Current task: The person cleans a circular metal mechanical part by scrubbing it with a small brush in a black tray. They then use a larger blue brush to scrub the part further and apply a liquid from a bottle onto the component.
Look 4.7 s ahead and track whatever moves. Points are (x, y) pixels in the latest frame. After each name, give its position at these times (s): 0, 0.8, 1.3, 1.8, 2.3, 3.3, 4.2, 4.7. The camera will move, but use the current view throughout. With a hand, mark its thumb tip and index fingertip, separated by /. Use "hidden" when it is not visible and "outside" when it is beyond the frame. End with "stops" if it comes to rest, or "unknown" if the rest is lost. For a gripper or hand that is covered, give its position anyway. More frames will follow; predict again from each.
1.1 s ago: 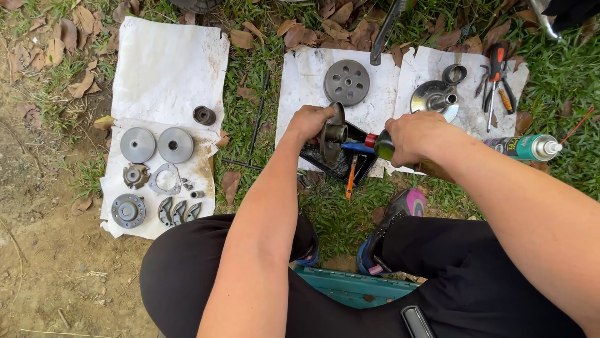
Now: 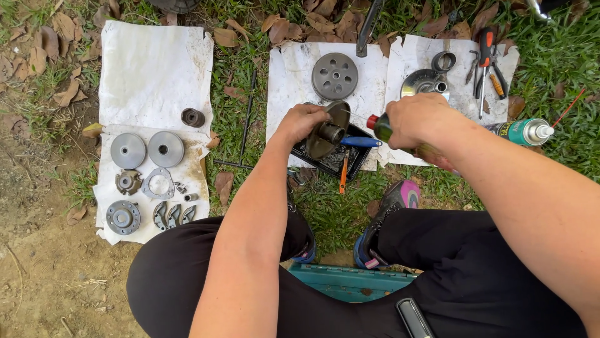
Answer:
round metal pulley half with hub: (328, 131) (329, 129) (333, 132) (332, 137) (332, 137) (331, 133) (337, 138) (348, 132)
plastic bottle with red cap: (398, 133) (379, 157) (393, 151) (404, 145) (392, 159) (404, 145) (495, 104) (478, 108)
left hand: (331, 118)/(330, 114) (328, 123)/(329, 110) (330, 159)/(327, 121) (331, 167)/(332, 128) (334, 166)/(333, 126) (328, 167)/(338, 130) (341, 155)/(331, 133) (350, 146)/(340, 128)
right hand: (396, 140)/(399, 117) (383, 170)/(380, 145) (396, 161)/(394, 138) (412, 153)/(409, 135) (398, 171)/(394, 143) (410, 161)/(405, 137) (488, 114)/(520, 108) (473, 117)/(496, 114)

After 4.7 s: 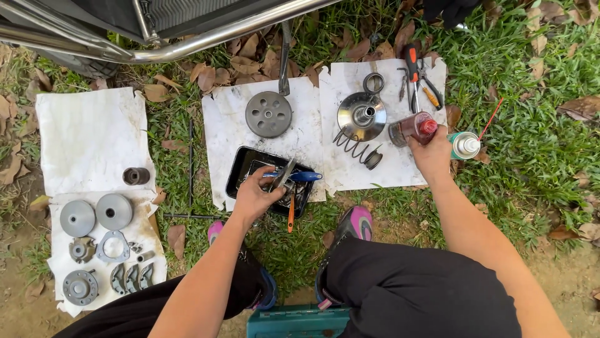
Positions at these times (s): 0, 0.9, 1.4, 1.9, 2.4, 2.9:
round metal pulley half with hub: (283, 176) (267, 192) (257, 193) (258, 186) (261, 185) (253, 194)
teal spray can with red straw: (458, 146) (495, 154) (417, 207) (305, 283) (299, 280) (305, 263)
left hand: (285, 191)/(276, 172) (253, 189)/(250, 171) (239, 193)/(236, 165) (232, 183)/(234, 165) (236, 179)/(239, 166) (233, 194)/(233, 176)
right hand: (409, 138)/(432, 132) (493, 156)/(528, 145) unknown

